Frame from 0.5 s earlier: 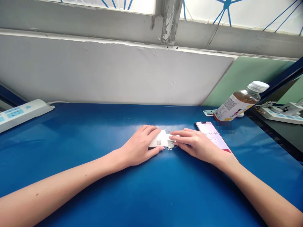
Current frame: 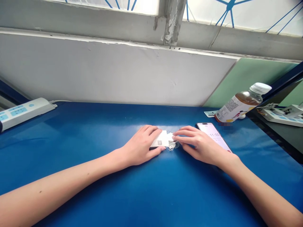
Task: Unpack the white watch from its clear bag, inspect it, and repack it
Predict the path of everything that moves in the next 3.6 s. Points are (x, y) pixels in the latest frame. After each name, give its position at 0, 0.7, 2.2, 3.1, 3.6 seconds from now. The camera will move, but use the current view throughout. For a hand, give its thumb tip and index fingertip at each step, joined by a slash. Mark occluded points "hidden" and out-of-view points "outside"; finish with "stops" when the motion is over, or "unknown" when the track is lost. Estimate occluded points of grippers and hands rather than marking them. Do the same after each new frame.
clear plastic bag with white label: (162, 140) (162, 140) (164, 141) (163, 143) (168, 141)
right hand: (182, 143)/(170, 142) (173, 151)/(169, 145) (174, 148)/(167, 140) (165, 151)/(162, 138) (181, 142)/(170, 127)

